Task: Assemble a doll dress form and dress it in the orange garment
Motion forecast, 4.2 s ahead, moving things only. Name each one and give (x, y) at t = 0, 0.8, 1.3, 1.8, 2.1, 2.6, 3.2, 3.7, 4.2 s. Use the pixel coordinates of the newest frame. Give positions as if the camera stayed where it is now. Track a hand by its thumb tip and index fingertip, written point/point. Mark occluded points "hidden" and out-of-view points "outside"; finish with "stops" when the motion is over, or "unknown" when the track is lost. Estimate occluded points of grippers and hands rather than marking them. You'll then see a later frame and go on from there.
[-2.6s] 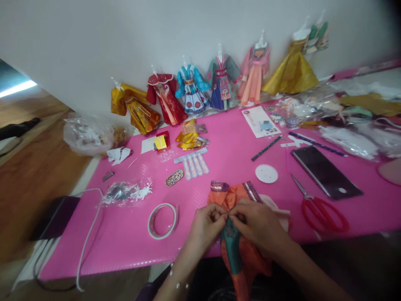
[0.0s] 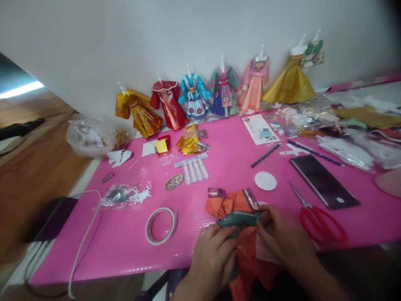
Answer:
orange and green doll garment: (241, 232) (238, 224) (237, 227) (237, 230) (239, 228) (243, 227) (242, 223) (242, 226) (244, 231)
left hand: (233, 249)/(241, 245) (236, 246)/(238, 245) (135, 199)/(139, 199) (134, 200)/(135, 203) (134, 195)/(133, 194) (244, 248)/(246, 232) (247, 248)/(245, 231) (248, 250)/(249, 233) (237, 222)/(240, 221)

